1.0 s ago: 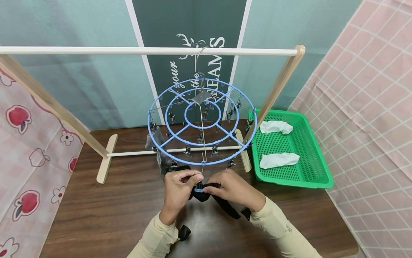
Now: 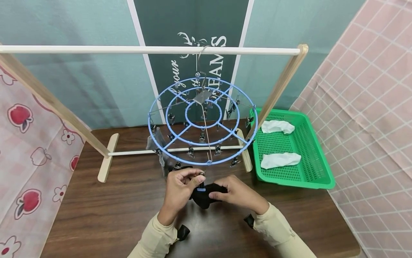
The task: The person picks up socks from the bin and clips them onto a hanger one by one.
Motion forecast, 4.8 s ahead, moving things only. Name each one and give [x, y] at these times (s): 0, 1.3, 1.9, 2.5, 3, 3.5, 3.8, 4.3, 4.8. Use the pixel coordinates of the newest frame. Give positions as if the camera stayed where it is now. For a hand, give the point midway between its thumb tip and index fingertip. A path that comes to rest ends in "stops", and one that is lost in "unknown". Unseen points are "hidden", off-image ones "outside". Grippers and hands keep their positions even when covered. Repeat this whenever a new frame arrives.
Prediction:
black sock: [207, 195] [206, 187] [188, 176] [178, 175] [177, 177] [176, 172] [173, 171] [170, 166] [170, 166]
white sock: [281, 161] [281, 161] [281, 161] [281, 161] [281, 161] [271, 161] [270, 161] [268, 163] [269, 166]
left hand: [208, 177] [197, 173] [186, 178] [185, 176] [191, 172] [182, 167] [181, 166] [186, 164] [193, 162]
right hand: [214, 200] [225, 193] [250, 175] [267, 159] [271, 154] [270, 153] [271, 154] [271, 157] [277, 163]

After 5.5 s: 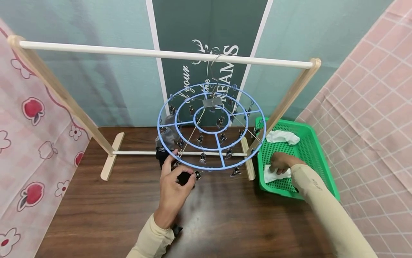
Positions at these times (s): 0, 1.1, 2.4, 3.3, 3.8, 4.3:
white sock: [276, 173] [271, 161] [272, 162] [240, 196] [227, 196] [212, 196]
right hand: [276, 171] [277, 156] [273, 160] [240, 195] [224, 195] [212, 196]

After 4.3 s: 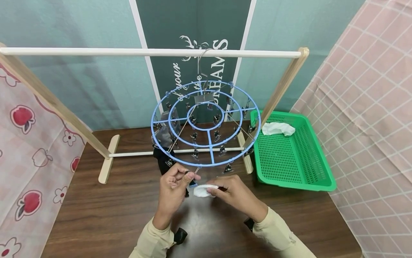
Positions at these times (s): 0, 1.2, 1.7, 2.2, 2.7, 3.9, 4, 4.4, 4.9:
white sock: [203, 191] [197, 189] [196, 190] [196, 190] [193, 195] [184, 177] [183, 177] [179, 175] [175, 172]
left hand: [194, 177] [196, 179] [196, 179] [195, 179] [192, 178] [178, 170] [176, 169] [171, 167] [162, 172]
right hand: [210, 191] [204, 194] [203, 194] [202, 195] [204, 189] [243, 181] [246, 179] [257, 171] [268, 152]

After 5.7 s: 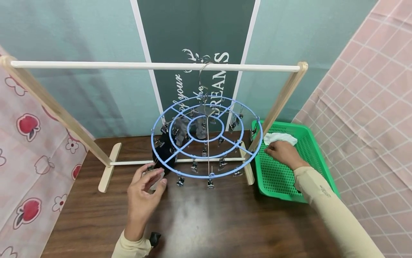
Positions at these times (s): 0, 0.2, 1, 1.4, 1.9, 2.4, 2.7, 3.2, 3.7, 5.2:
white sock: [281, 139] [281, 139] [280, 138] [280, 138] [282, 139] [279, 140] [278, 141] [268, 150] [269, 158] [269, 165]
left hand: [166, 177] [169, 177] [178, 178] [176, 179] [172, 180] [167, 182] [165, 182] [165, 189] [168, 186] [199, 189]
right hand: [272, 153] [274, 152] [274, 141] stops

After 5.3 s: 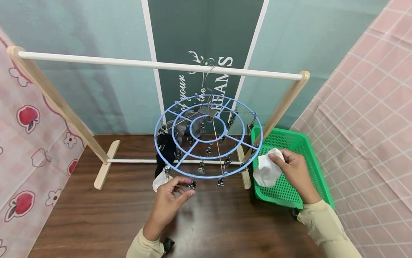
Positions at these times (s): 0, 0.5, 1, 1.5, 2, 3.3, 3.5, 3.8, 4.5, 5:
white sock: [267, 169] [262, 177] [252, 186] [239, 197] [227, 204] [211, 206] [209, 205] [206, 205] [201, 206] [199, 206]
right hand: [276, 156] [273, 164] [263, 175] [249, 190] [236, 199] [217, 200] [215, 200] [214, 202] [207, 204] [205, 204]

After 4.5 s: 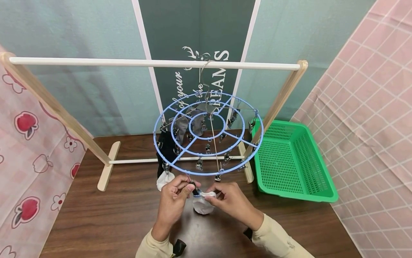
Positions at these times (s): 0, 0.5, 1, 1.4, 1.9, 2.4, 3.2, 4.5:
white sock: [204, 203] [203, 203] [200, 204] [199, 205] [198, 206] [198, 205] [197, 204] [195, 201]
left hand: [197, 187] [199, 187] [199, 188] [199, 188] [200, 190] [201, 191] [197, 192] [191, 196]

